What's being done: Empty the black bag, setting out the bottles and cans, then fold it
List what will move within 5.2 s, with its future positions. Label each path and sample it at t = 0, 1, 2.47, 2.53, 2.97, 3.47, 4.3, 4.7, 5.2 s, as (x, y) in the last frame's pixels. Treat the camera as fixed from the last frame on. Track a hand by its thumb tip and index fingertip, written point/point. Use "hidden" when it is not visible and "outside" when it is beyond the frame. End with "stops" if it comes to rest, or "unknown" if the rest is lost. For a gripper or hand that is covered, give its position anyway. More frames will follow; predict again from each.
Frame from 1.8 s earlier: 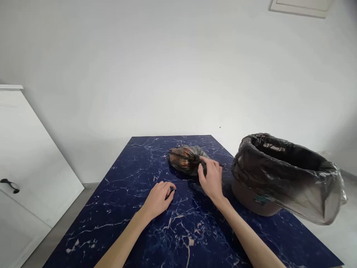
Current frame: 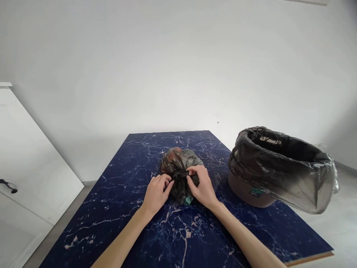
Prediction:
black plastic bag: (181, 173) (178, 170) (166, 176) (167, 177) (169, 179) (172, 180) (173, 181) (174, 182) (177, 179)
clear plastic bottle with teal cap: hidden hidden hidden hidden hidden (107, 182) (105, 171) (108, 168) (109, 167)
left hand: (172, 181)/(171, 184) (136, 165)/(142, 168) (175, 191)/(174, 193) (175, 193)/(176, 194) (167, 197)/(164, 186) (105, 189)/(88, 185) (112, 156)/(99, 153) (117, 157)/(95, 147) (166, 190)/(160, 185)
right hand: (190, 176)/(187, 172) (207, 169)/(207, 170) (201, 163)/(198, 164) (200, 164)/(197, 167) (200, 163)/(201, 169) (212, 160)/(210, 164) (210, 162)/(209, 167) stops

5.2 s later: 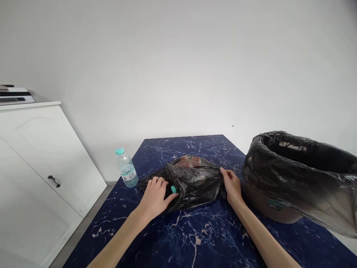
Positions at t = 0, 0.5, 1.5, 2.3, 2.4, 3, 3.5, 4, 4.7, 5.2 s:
black plastic bag: (189, 182) (191, 182) (187, 183) (192, 182) (192, 180) (192, 179) (195, 197) (197, 206) (196, 212) (194, 211)
clear plastic bottle with teal cap: (175, 188) (170, 185) (116, 183) stops
left hand: (177, 192)/(171, 187) (173, 186)/(167, 185) (107, 163)/(103, 161) (179, 184)/(181, 187) (178, 179)/(181, 177) (189, 205)/(195, 197) (170, 200)/(177, 206) (175, 209)/(179, 214) unknown
right hand: (222, 168)/(221, 173) (224, 168)/(223, 172) (226, 168)/(225, 172) (226, 168)/(226, 173) (227, 168)/(226, 173) (228, 168)/(227, 173) (231, 168)/(231, 174) (191, 191)/(194, 188) (188, 187)/(188, 190) (209, 175)/(209, 175)

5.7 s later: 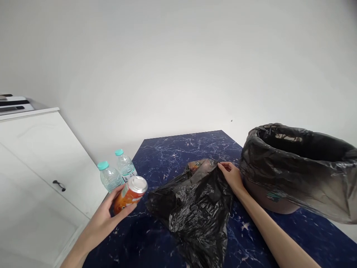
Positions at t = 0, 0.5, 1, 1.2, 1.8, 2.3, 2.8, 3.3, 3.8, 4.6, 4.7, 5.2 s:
black plastic bag: (196, 207) (197, 209) (198, 210) (198, 209) (199, 208) (197, 205) (195, 204) (197, 204) (193, 207) (192, 210) (192, 211) (193, 215)
orange soda can: (130, 196) (104, 207) (105, 215) (106, 211) (110, 210) stops
orange soda can: hidden hidden hidden hidden hidden hidden (200, 169) (166, 185) (135, 180) (138, 182) stops
left hand: (133, 202)/(129, 185) (107, 209)/(92, 197) (108, 208)/(94, 186) (119, 204)/(93, 183) (173, 211)/(185, 208) (208, 178)/(212, 162) (203, 173)/(206, 170) (167, 194)/(163, 172) (134, 186)/(132, 171) (143, 182)/(149, 171) (155, 188)/(154, 188) (176, 199)/(179, 191)
right hand: (218, 163)/(220, 165) (218, 164)/(219, 166) (217, 164)/(219, 166) (217, 165)/(219, 166) (217, 164)/(218, 166) (217, 164)/(218, 166) (218, 162)/(219, 164) (223, 161)/(224, 162) (222, 162)/(224, 164) (219, 164)/(220, 165) (218, 165)/(220, 166) (220, 180)/(223, 168)

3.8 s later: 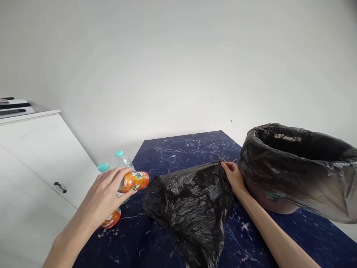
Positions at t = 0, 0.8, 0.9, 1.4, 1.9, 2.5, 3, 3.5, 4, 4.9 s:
black plastic bag: (193, 208) (192, 211) (192, 212) (192, 216) (187, 223) (188, 223) (196, 228) (190, 226) (193, 217) (189, 210)
left hand: (134, 187)/(132, 173) (143, 183)/(149, 173) (155, 189)/(154, 189) (175, 200)/(178, 191) unknown
right hand: (222, 162)/(224, 164) (218, 164)/(220, 166) (218, 165)/(219, 167) (220, 180)/(222, 168) (220, 233)/(211, 214) (211, 235)/(205, 198) outside/(220, 218) (252, 249)/(232, 243) (236, 210)/(235, 208) (208, 205)/(202, 188)

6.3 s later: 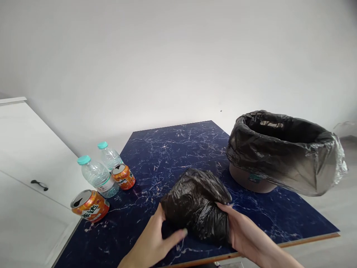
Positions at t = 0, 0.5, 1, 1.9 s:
black plastic bag: (196, 205) (200, 198) (196, 186) (194, 158)
left hand: (182, 233)/(174, 195) (188, 199)/(191, 182) (188, 194)/(190, 175) (167, 176)/(168, 174)
right hand: (219, 201)/(203, 208) (211, 208)/(213, 179) (200, 195)/(198, 178) (185, 177)/(189, 166)

